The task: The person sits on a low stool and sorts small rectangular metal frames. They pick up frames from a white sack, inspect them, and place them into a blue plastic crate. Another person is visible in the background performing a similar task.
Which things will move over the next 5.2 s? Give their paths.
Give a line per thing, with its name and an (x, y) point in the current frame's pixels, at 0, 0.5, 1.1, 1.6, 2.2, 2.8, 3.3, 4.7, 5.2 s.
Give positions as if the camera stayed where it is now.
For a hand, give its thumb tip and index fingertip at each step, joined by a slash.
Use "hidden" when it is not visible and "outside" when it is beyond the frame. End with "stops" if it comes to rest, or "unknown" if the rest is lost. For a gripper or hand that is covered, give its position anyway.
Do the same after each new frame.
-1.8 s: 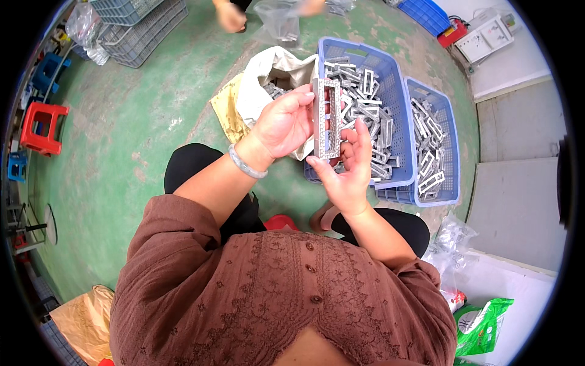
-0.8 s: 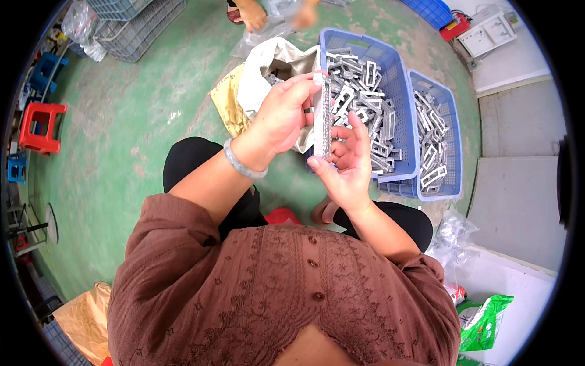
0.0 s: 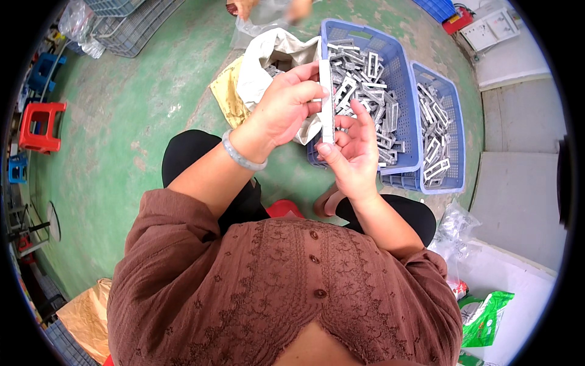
rectangular metal frame: (326, 102) (331, 101) (324, 104) (329, 102) (326, 101) (332, 97) (348, 99) hidden hidden
left hand: (323, 87)/(334, 71) (329, 90)/(329, 63) (324, 77)/(320, 63) (301, 67)/(312, 67) (295, 73)/(305, 72) (300, 70)/(313, 65) (314, 86)/(323, 67) (335, 134)/(335, 126) (349, 116)/(347, 118)
right hand: (324, 147)/(353, 101) (328, 147)/(351, 101) (329, 149)/(343, 103) (360, 122)/(334, 109) (373, 108)/(331, 106) (359, 120)/(343, 103) (370, 124)/(372, 94) (388, 128)/(395, 121) (383, 119)/(388, 113)

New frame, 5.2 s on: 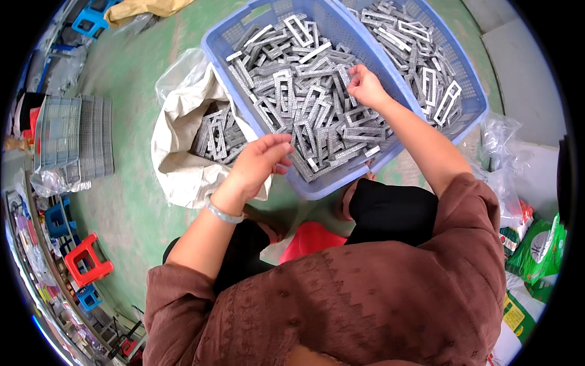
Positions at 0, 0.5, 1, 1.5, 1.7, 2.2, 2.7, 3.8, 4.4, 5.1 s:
rectangular metal frame: (345, 84) (287, 120) (286, 122) (279, 124) (275, 127) (265, 135) (192, 117) (185, 55) hidden hidden
left hand: (286, 146)/(291, 141) (253, 124)/(273, 118) (239, 132)/(262, 111) (234, 136)/(252, 111) (239, 142)/(252, 117) (247, 130)/(250, 125) (191, 121)/(195, 100) (153, 129)/(163, 119) (146, 135)/(153, 126) (205, 123)/(216, 115)
right hand: (349, 88)/(350, 74) (308, 119)/(296, 92) (325, 119)/(305, 101) (324, 132)/(306, 95) (322, 134)/(304, 96) (311, 144)/(282, 112) (235, 130)/(200, 101) (195, 50)/(185, 43) (189, 49)/(181, 47) (292, 82)/(282, 72)

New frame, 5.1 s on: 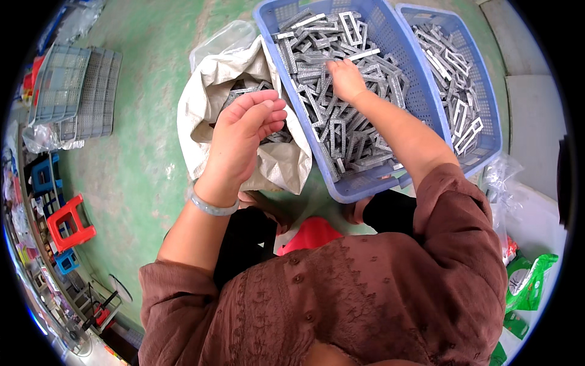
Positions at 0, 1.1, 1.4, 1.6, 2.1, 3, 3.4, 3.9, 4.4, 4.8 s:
rectangular metal frame: (315, 60) (341, 82) (324, 99) (313, 105) (292, 123) (297, 125) (277, 117) (287, 116) (284, 109) (245, 97)
rectangular metal frame: hidden hidden hidden hidden (362, 60) (327, 95) (318, 85) (315, 87) (309, 92) (267, 90)
left hand: (265, 103)/(276, 96) (298, 103)/(319, 87) (272, 92)/(312, 88) (260, 93)/(303, 86) (261, 95)/(299, 87) (314, 107)/(313, 93) (270, 100)/(289, 90) (266, 102)/(290, 86) (279, 108)/(285, 73) (270, 95)/(259, 62)
right hand: (336, 77)/(327, 65) (386, 139)/(401, 92) (372, 153)/(368, 141) (375, 113)/(381, 74) (370, 80)/(370, 54) (343, 127)/(334, 47) (371, 122)/(361, 60) (374, 115)/(386, 68) (368, 122)/(378, 87) (348, 123)/(330, 95)

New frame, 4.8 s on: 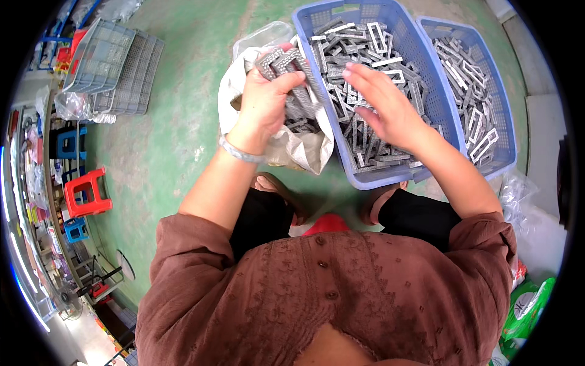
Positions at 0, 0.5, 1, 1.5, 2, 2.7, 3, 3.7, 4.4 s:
rectangular metal frame: hidden hidden (341, 67) (347, 102) (342, 87) (308, 109) (292, 130) (298, 129) (315, 131)
rectangular metal frame: hidden hidden hidden hidden hidden (416, 101) (416, 101) (412, 91) (364, 122)
left hand: (302, 75)/(295, 49) (279, 103)/(268, 83) (310, 102)/(302, 85) (326, 82)/(336, 82) (294, 91)/(317, 82) (268, 87)/(298, 80) (268, 92)/(303, 83) (286, 93)/(310, 94) (300, 101)/(319, 103)
right hand: (365, 106)/(349, 75) (403, 100)/(396, 84) (357, 77)/(347, 58) (351, 76)/(327, 32) (400, 134)/(378, 105) (417, 126)/(420, 106) (403, 130)/(411, 115) (410, 92)/(416, 83) (415, 131)/(393, 120)

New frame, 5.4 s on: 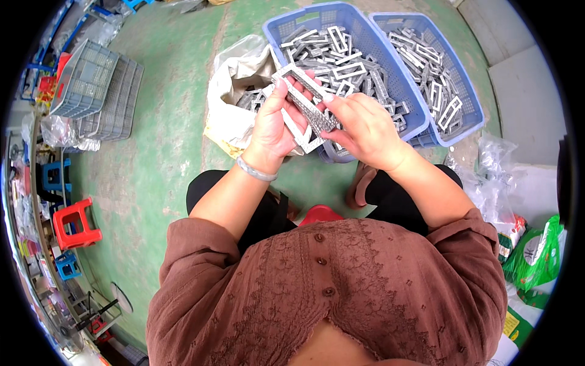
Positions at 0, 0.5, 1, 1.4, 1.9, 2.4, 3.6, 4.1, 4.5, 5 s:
rectangular metal frame: (292, 119) (281, 108) hidden hidden hidden hidden hidden hidden hidden hidden
rectangular metal frame: (307, 99) (291, 100) hidden hidden hidden hidden hidden hidden hidden hidden
rectangular metal frame: hidden hidden hidden (343, 123) (342, 78) (333, 96) (287, 105) (283, 108) (285, 108) (281, 111)
rectangular metal frame: hidden hidden hidden hidden hidden hidden hidden (371, 83) (359, 48) (322, 75)
left hand: (278, 78)/(303, 72) (260, 74)/(287, 70) (263, 93)/(242, 81) (281, 105)/(270, 94) (302, 99)/(305, 101) (286, 90)/(305, 89) (260, 80)/(286, 76) (257, 79)/(279, 72) (276, 84)/(291, 78) (279, 86)/(285, 77)
right hand: (331, 132)/(326, 97) (363, 86)/(365, 61) (370, 112)/(361, 104) (354, 121)/(340, 113) (363, 74)/(355, 57) (369, 98)/(366, 65) (367, 79)/(378, 73) (373, 87)/(375, 78) (376, 36)/(382, 27) (358, 69)/(354, 55)

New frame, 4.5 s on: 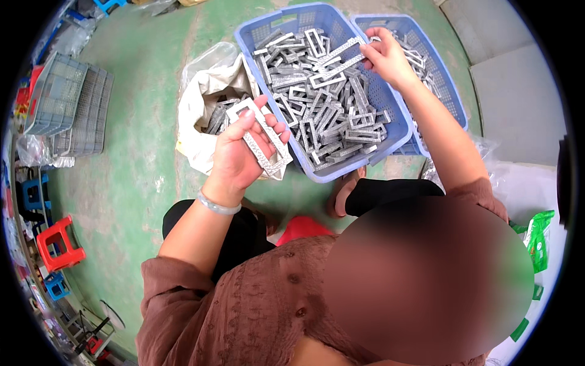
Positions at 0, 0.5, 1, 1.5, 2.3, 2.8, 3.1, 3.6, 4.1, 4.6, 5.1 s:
rectangular metal frame: (341, 58) (302, 101) (292, 121) (271, 142) hidden hidden hidden hidden hidden hidden hidden
rectangular metal frame: (327, 79) (327, 79) (327, 79) (327, 79) (327, 79) (294, 88) (284, 101) (264, 113) (248, 121) (245, 122) (251, 129)
rectangular metal frame: hidden hidden hidden hidden hidden hidden hidden hidden hidden (317, 93) (329, 75)
left hand: (249, 110)/(266, 99) (252, 115)/(259, 100) (241, 109)/(252, 94) (249, 119)/(255, 103) (244, 113)/(223, 102) (255, 84)/(277, 94) (239, 98)/(261, 88) (190, 97)/(233, 80) (209, 102)/(236, 91) (220, 98)/(239, 95) (247, 101)/(253, 103)
right hand: (361, 45)/(368, 34) (344, 94)/(339, 74) (328, 135)/(319, 109) (302, 175)/(285, 140) (340, 80)/(324, 62) (317, 93)/(303, 52) (308, 97)/(309, 64) (297, 141)/(300, 80) (321, 112)/(322, 93) (322, 99)/(320, 85) (351, 66)/(347, 56)

